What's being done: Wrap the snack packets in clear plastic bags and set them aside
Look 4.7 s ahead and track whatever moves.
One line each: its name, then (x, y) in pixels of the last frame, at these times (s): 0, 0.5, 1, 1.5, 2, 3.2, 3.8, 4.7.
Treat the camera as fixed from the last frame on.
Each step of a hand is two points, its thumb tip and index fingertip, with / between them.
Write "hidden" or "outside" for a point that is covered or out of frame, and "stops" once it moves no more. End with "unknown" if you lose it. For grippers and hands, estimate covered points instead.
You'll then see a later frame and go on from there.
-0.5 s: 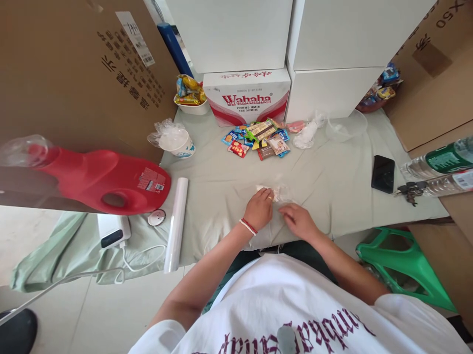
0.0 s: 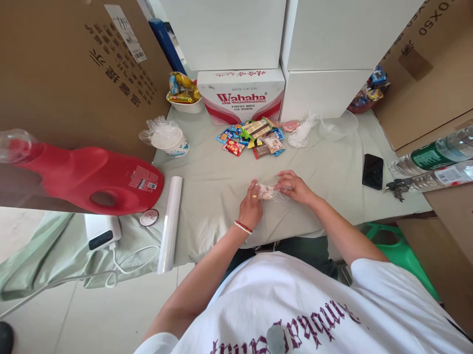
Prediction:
beige snack packet: (265, 192) (265, 191) (252, 187) (281, 157) (324, 128) stops
clear plastic bag: (268, 192) (275, 192) (252, 186) (282, 158) (323, 129) stops
clear plastic bag: hidden hidden hidden hidden hidden (274, 196) (254, 194) (264, 202)
left hand: (257, 200)/(262, 186) (262, 199)/(268, 194) (248, 210)/(255, 200) (225, 219)/(228, 207) (225, 218)/(227, 208) (269, 189)/(272, 189) (242, 188)/(250, 190) (249, 203)/(247, 201)
right hand: (278, 190)/(273, 191) (287, 193)/(290, 184) (252, 192)/(253, 189) (286, 159)/(285, 154) (324, 102)/(323, 110) (284, 199)/(279, 193) (268, 180)/(264, 165) (281, 195)/(281, 199)

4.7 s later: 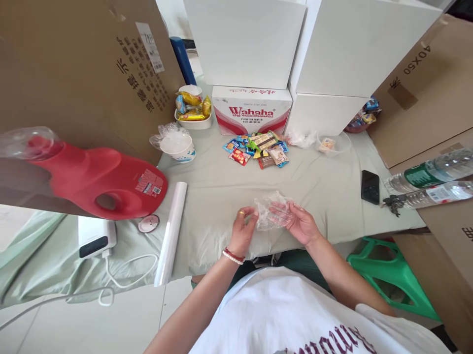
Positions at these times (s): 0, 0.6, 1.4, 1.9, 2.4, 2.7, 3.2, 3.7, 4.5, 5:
clear plastic bag: (271, 211) (270, 214) (269, 215) (263, 209) (263, 203) (267, 209) (266, 204) (262, 204) (270, 208) (268, 207)
left hand: (257, 212)/(254, 210) (245, 214)/(241, 217) (239, 202)/(237, 207) (234, 188)/(231, 193) (255, 206)/(251, 215) (242, 197)/(243, 200) (249, 200)/(247, 203) (227, 198)/(227, 207) (249, 212)/(243, 195) (250, 212)/(243, 195)
right hand: (289, 205)/(288, 210) (298, 199)/(298, 204) (287, 190)/(291, 191) (282, 199)/(288, 186) (282, 197)/(283, 194) (285, 214)/(288, 201) (289, 204)/(288, 197) (290, 203)/(291, 200) (308, 206)/(304, 202) (289, 174)/(289, 169)

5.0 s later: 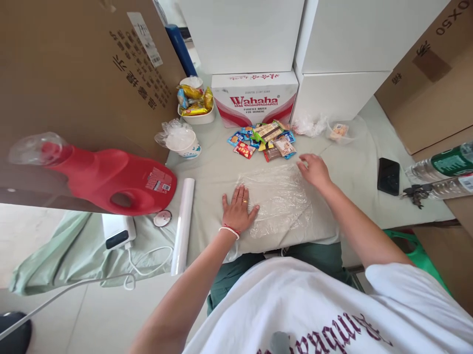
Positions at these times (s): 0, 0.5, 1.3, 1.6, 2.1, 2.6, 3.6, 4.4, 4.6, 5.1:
pale pink snack packet: (284, 146) (293, 154) (268, 194) (271, 199) stops
red snack packet: (245, 149) (245, 149) (245, 149) (245, 149) (245, 157) (264, 197) (271, 197) (273, 195) stops
dark blue cookie packet: hidden hidden (244, 138) (244, 138) (246, 146) (252, 182) (252, 182) (253, 163) stops
right hand: (296, 165)/(296, 159) (293, 157)/(292, 156) (277, 204)/(268, 192) (263, 180)/(260, 173) (251, 161)/(247, 154) (269, 204)/(261, 190) (272, 206)/(267, 195) (254, 167)/(254, 153) (264, 195)/(263, 182) (272, 203)/(270, 187)

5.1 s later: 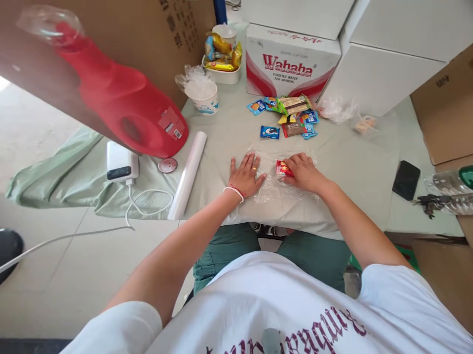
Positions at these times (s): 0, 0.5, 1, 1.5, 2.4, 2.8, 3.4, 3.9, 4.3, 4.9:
clear plastic bag: (282, 179) (282, 179) (280, 166) (282, 168) (265, 163) (281, 169) (287, 172) (298, 155) (306, 142) (364, 118)
pale pink snack packet: (281, 172) (281, 172) (279, 174) (278, 173) hidden hidden (272, 164) (290, 153) (303, 144) hidden
red snack packet: (285, 169) (281, 167) (280, 166) (279, 164) (270, 166) (272, 166) (274, 165) (294, 152) (309, 142) (366, 117)
left hand: (265, 174)/(260, 157) (250, 173)/(258, 157) (250, 167)/(250, 169) (259, 172)/(266, 167) (259, 153)/(257, 153) (279, 166)/(284, 167) (278, 182)/(287, 170) (249, 193)/(255, 179) (237, 189)/(238, 181) (237, 190)/(239, 180)
right hand: (282, 176)/(282, 161) (284, 184)/(282, 158) (299, 170)/(295, 170) (280, 154)/(281, 140) (274, 175)/(268, 164) (279, 185)/(272, 175) (300, 173)/(298, 170) (255, 163)/(263, 157) (314, 149)/(306, 142) (373, 96)/(374, 106)

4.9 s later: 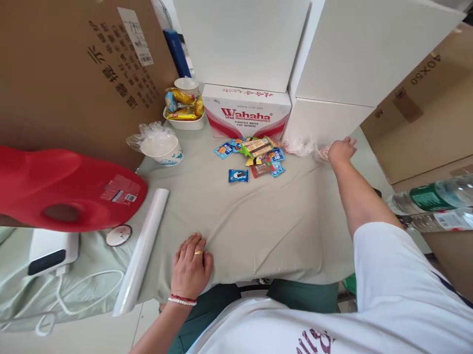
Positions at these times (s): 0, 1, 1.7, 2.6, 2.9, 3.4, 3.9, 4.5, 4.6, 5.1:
clear plastic bag: (298, 146) (283, 234) (229, 244) (247, 238) (250, 236) (259, 245) (264, 240) (271, 244) (269, 244) (266, 236)
crumpled clear plastic bag: hidden (286, 230) (287, 176) stops
left hand: (206, 251)/(208, 239) (251, 265)/(243, 236) (227, 252)/(231, 225) (241, 244)/(237, 242) (237, 241)/(233, 245) (254, 258)/(254, 237) (242, 251)/(240, 228) (257, 273)/(249, 263) (252, 271)/(245, 260) (233, 234)/(228, 236)
right hand: (326, 136)/(330, 142) (286, 239)/(287, 236) (300, 186)/(303, 181) (250, 245)/(255, 240) (262, 233)/(264, 234) (279, 236)/(279, 234) (289, 229)/(289, 229) (292, 223)/(294, 227) (293, 222)/(295, 224) (299, 227)/(298, 231)

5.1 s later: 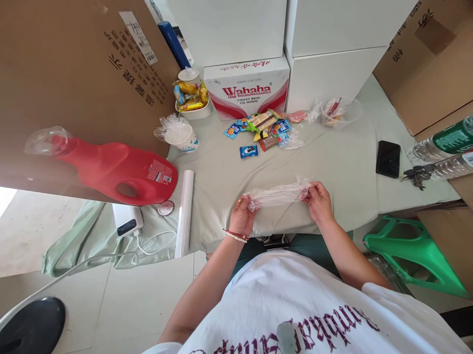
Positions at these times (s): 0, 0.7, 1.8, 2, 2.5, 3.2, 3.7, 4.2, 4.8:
clear plastic bag: (278, 196) (274, 209) (270, 204) (271, 177) (279, 189) (271, 187) (270, 180) (277, 181) (278, 180)
left hand: (249, 195)/(246, 200) (271, 211)/(265, 203) (256, 209)/(251, 205) (237, 177)/(234, 182) (253, 194)/(255, 205) (255, 173)/(256, 177) (240, 172)/(238, 174) (252, 195)/(258, 184) (253, 184)/(255, 189)
right hand: (307, 184)/(308, 189) (278, 199)/(279, 201) (289, 191)/(291, 186) (307, 170)/(314, 176) (314, 179)/(307, 179) (283, 177)/(281, 178) (296, 171)/(294, 177) (307, 166)/(305, 170) (271, 200)/(267, 199)

